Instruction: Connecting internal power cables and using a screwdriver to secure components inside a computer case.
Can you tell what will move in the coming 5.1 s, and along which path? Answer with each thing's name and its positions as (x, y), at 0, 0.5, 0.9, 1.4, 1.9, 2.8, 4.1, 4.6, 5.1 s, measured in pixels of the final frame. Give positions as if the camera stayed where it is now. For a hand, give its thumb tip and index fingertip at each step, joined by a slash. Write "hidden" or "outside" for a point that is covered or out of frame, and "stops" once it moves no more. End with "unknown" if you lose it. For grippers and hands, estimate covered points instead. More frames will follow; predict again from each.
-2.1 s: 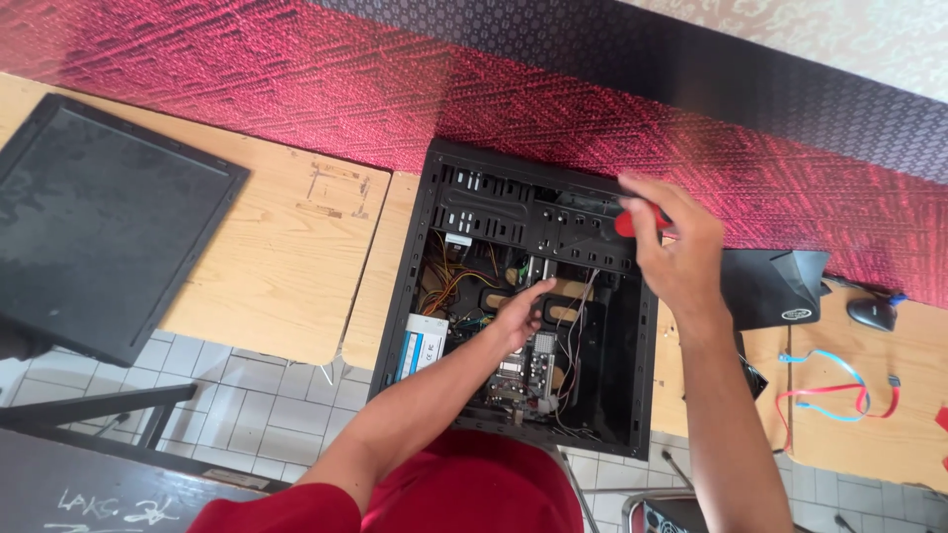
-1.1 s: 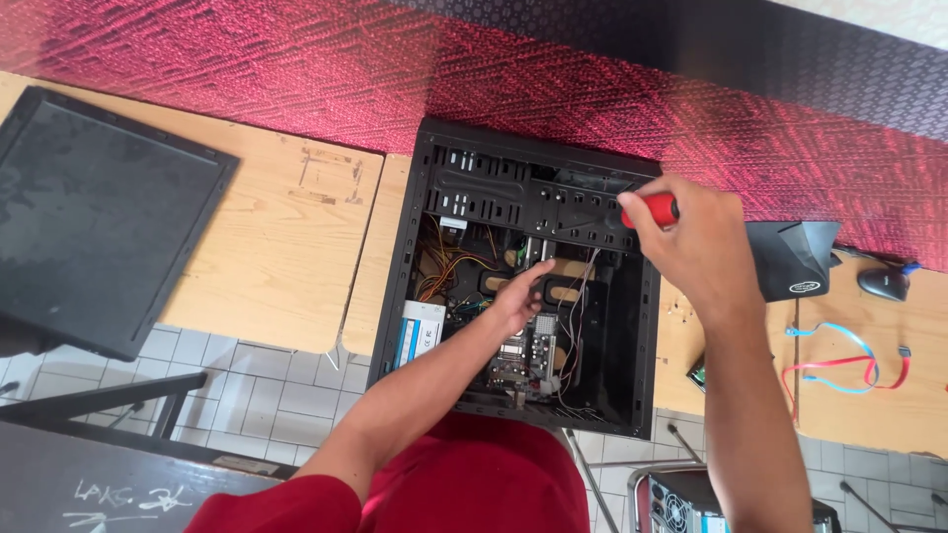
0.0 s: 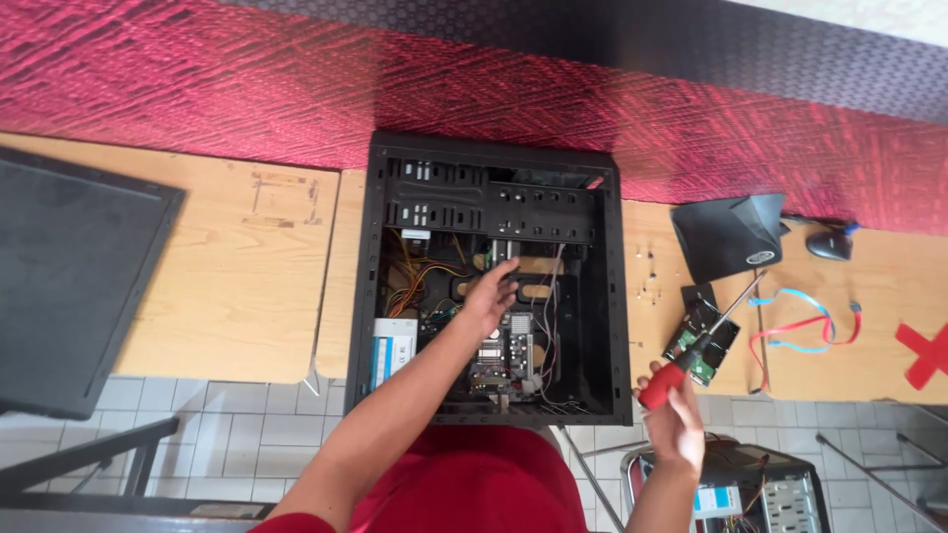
red-handled screwdriver: (693, 352) (699, 293) (633, 309) hidden hidden hidden hidden hidden hidden
red SATA cable: (800, 324) (800, 324) (800, 324) (800, 324) (801, 326) (785, 313) (841, 340) (844, 335) (903, 300)
left hand: (518, 263)/(514, 262) (524, 278)/(488, 283) (500, 278)/(483, 273) (496, 272)/(488, 268) (497, 271)/(488, 264) (497, 263)/(495, 260) (525, 331)/(539, 313) (519, 345)/(519, 304) (523, 336)/(524, 300)
right hand: (670, 389)/(671, 359) (680, 291)/(668, 288) (623, 322)/(628, 318) (605, 319)/(606, 310) (754, 362)/(776, 350) (789, 354)/(785, 350) (898, 365)/(898, 349) (908, 369)/(914, 375) (935, 347)/(886, 320)

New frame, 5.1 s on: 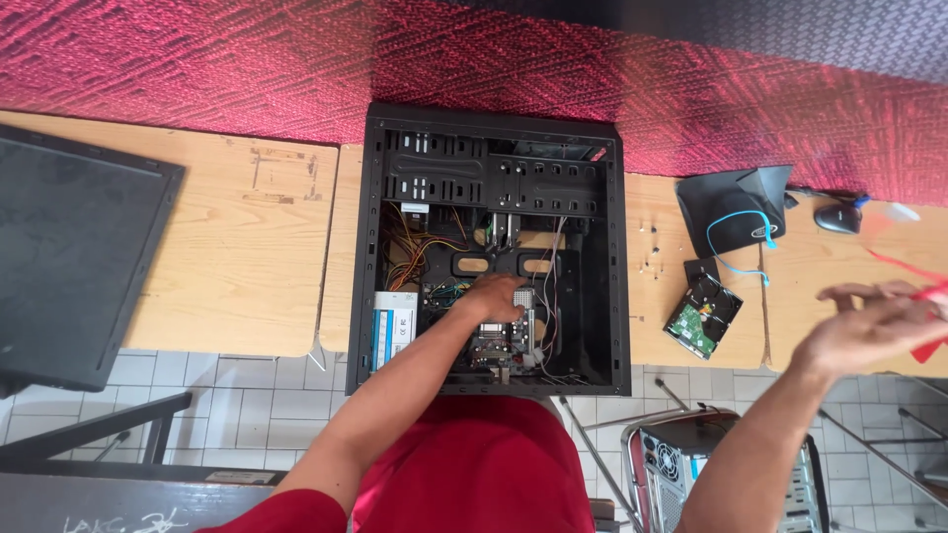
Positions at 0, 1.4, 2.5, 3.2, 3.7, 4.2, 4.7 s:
red SATA cable: (911, 274) (767, 281) stops
hard drive with green circuit board: (704, 315) (704, 315) (695, 328) (698, 320) (641, 216) (629, 204) (628, 207)
left hand: (523, 312)/(525, 277) (526, 310)/(524, 280) (525, 306)/(526, 281) (532, 281)/(541, 266) stops
right hand: (941, 321)/(892, 295) (770, 333)/(760, 330) (688, 326)/(683, 345) (706, 323)/(691, 331) (625, 224)/(632, 224) (611, 225)/(621, 217) (617, 243)/(636, 218)

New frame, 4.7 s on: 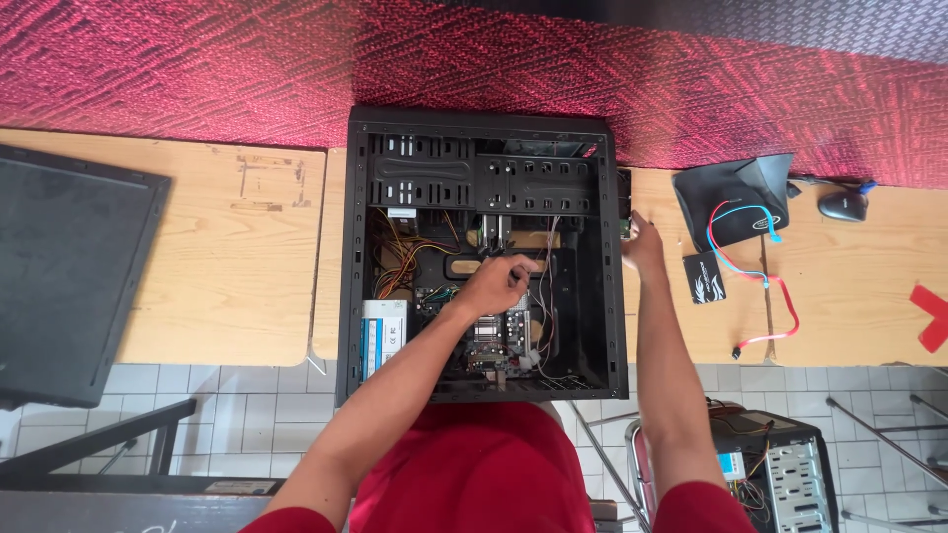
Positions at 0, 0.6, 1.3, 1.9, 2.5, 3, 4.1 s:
small black thumbscrew: hidden hidden (629, 272) (655, 283) (663, 291) (670, 298) (670, 298)
right hand: (616, 239)/(635, 213) (623, 282)/(640, 268) (628, 275)/(631, 276) (662, 285)/(653, 277) (674, 286)/(680, 300) (617, 307)/(620, 294) (611, 324)/(611, 318)

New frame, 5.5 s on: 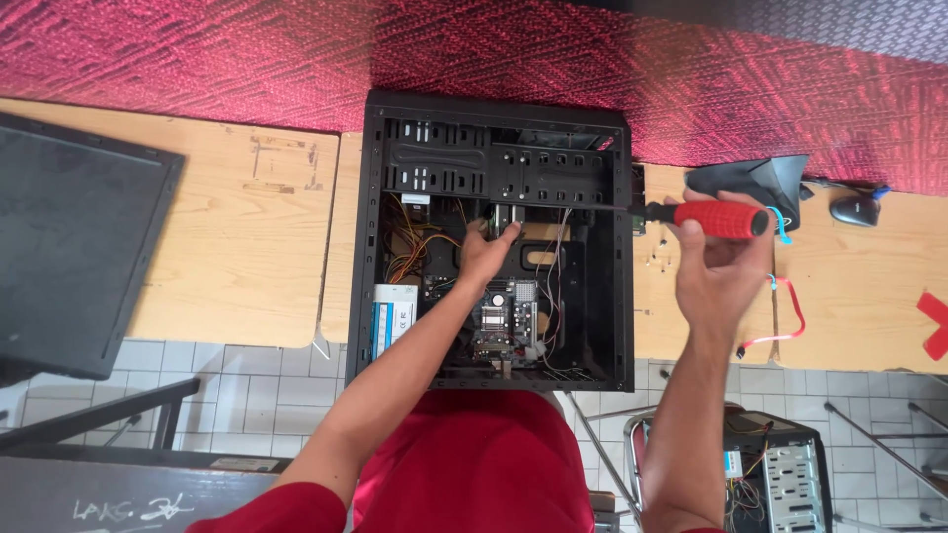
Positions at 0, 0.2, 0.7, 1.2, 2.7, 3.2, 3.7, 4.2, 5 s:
red-handled screwdriver: (667, 213) (637, 195) (612, 179) (601, 173) (560, 138) (563, 143) (569, 139) (564, 148) (587, 148)
right hand: (689, 217)/(722, 199) (658, 199)/(685, 174) (622, 178)/(648, 148) (607, 174)/(622, 142) (562, 121)/(561, 119) (542, 134)/(578, 132) (540, 141)/(579, 135) (565, 147)/(565, 142) (558, 136)/(614, 129)

